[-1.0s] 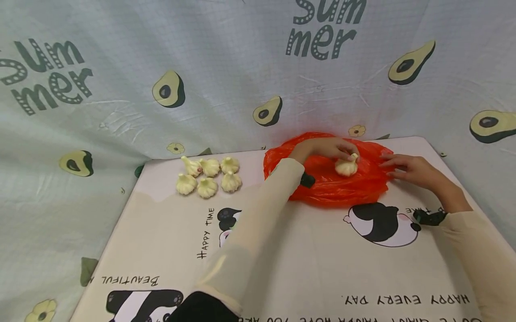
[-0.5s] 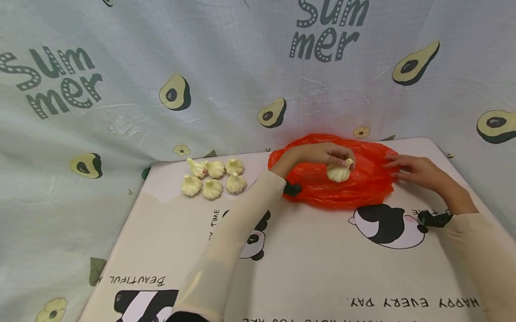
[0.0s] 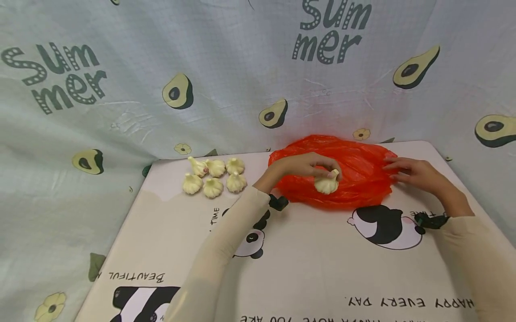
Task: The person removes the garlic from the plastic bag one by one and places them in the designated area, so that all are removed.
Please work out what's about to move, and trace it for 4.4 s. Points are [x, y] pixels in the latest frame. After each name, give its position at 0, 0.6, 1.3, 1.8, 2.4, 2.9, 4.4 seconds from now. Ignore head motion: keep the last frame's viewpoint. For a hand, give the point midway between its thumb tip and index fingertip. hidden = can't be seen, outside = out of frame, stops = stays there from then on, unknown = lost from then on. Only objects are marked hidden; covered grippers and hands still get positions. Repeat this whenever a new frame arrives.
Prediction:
white garlic bulb: [327, 184] [307, 188] [281, 190] [270, 191] [262, 192] [238, 194] [186, 204]
left hand: [332, 179] [314, 184] [285, 185] [273, 186] [265, 185] [241, 187] [183, 196]

